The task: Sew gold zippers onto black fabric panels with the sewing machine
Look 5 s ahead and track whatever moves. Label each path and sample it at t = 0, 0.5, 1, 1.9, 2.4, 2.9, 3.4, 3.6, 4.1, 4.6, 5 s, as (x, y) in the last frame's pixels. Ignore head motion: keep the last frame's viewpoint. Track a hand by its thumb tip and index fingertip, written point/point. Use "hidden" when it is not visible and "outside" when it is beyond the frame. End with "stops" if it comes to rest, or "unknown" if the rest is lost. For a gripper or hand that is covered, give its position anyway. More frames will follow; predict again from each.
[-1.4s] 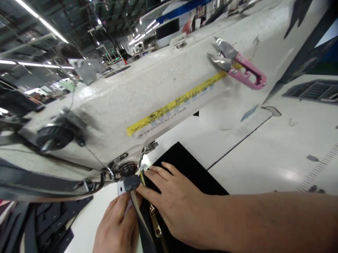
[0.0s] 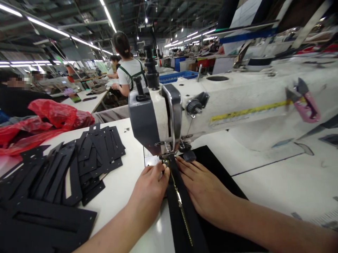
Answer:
black fabric panel with gold zipper: (193, 200) (194, 194) (205, 199) (198, 179) (193, 173) (191, 172) (186, 176) (188, 178) (196, 174) (197, 168) (194, 160)
left hand: (166, 178)/(174, 171) (165, 173)/(171, 168) (169, 200)/(177, 191) (168, 181)/(173, 176) (164, 178)/(171, 170) (156, 183)/(170, 172) (168, 179)/(172, 173) (167, 177)/(173, 173) (167, 191)/(176, 186) (166, 183)/(172, 180) (163, 170)/(169, 169)
right hand: (185, 184)/(168, 171) (182, 176)/(168, 166) outside/(183, 240) unknown

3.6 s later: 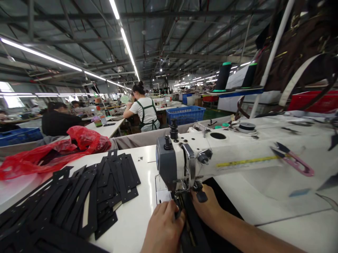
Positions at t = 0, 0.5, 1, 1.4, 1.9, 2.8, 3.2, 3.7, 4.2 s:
black fabric panel with gold zipper: (202, 219) (210, 214) (210, 207) (207, 199) (205, 195) (202, 188) stops
left hand: (181, 214)/(186, 210) (182, 230)/(190, 226) (181, 220)/(186, 218) (177, 205)/(183, 205) (180, 216)/(186, 213) unknown
right hand: (188, 189)/(187, 198) outside/(189, 244) (201, 237)/(186, 230) (192, 219)/(184, 220) (197, 227)/(185, 220) (192, 210)/(177, 204) (192, 209)/(182, 208) (189, 199)/(179, 197) (189, 201)/(182, 202)

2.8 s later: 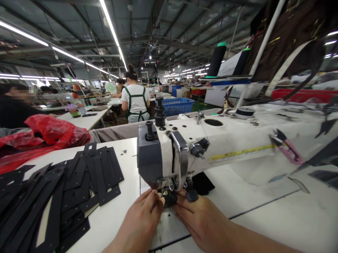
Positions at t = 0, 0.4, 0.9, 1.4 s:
right hand: (179, 213)/(162, 206) (179, 212)/(168, 211) (176, 199)/(165, 198) (176, 199)/(168, 202)

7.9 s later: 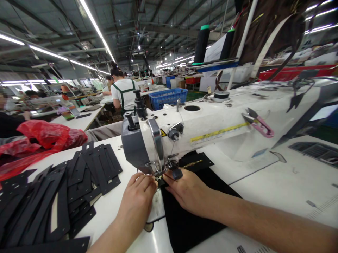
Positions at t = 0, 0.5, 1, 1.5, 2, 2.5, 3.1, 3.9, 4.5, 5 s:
black fabric panel with gold zipper: (191, 191) (192, 188) (178, 223) (191, 235) (187, 230) (197, 224) (199, 219) (195, 219) (193, 214) (192, 217)
left hand: (154, 187)/(160, 188) (153, 184)/(159, 186) (157, 223)/(163, 213) (162, 227)/(169, 219) (166, 196)/(170, 196) outside (159, 220)/(166, 212) (161, 215)/(163, 197) (156, 216)/(169, 198) (157, 217)/(169, 200)
right hand: (169, 187)/(162, 182) (168, 186)/(161, 181) outside/(197, 223) (208, 223)/(200, 231) (201, 216)/(185, 213) (191, 168)/(184, 166) (193, 167)/(185, 165) (178, 187)/(173, 181) (175, 201)/(164, 188) (174, 202)/(163, 188)

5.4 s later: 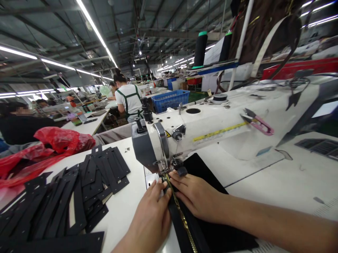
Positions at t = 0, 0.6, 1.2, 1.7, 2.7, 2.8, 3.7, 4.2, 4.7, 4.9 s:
black fabric panel with gold zipper: (198, 204) (198, 207) (193, 197) (185, 195) (199, 205) (199, 203) (190, 188) (185, 179) stops
left hand: (162, 208)/(172, 190) (170, 235)/(183, 217) outside/(181, 234) (169, 219)/(171, 223) (180, 245)/(186, 248) (180, 243)/(186, 245) (169, 205)/(174, 208) (167, 194)/(172, 196) stops
right hand: (177, 192)/(167, 181) (192, 227)/(190, 226) (196, 227)/(199, 240) (184, 232)/(182, 224) (192, 225)/(176, 204) (191, 223)/(176, 203) (178, 191)/(164, 182) (174, 182)/(164, 182) (172, 179)/(169, 182) (171, 182)/(168, 183)

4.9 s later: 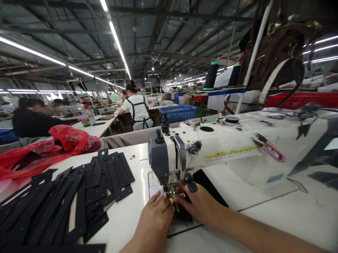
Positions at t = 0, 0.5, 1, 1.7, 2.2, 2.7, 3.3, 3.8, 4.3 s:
black fabric panel with gold zipper: (193, 195) (192, 195) (196, 194) (194, 195) (194, 192) (193, 190) (191, 185) stops
left hand: (173, 210)/(178, 211) (175, 209)/(179, 206) (178, 211)/(180, 206) (172, 218)/(180, 217) (171, 216)/(179, 215) (168, 214)/(176, 210) (171, 203)/(176, 204) (170, 199)/(173, 202) (170, 197)/(172, 201)

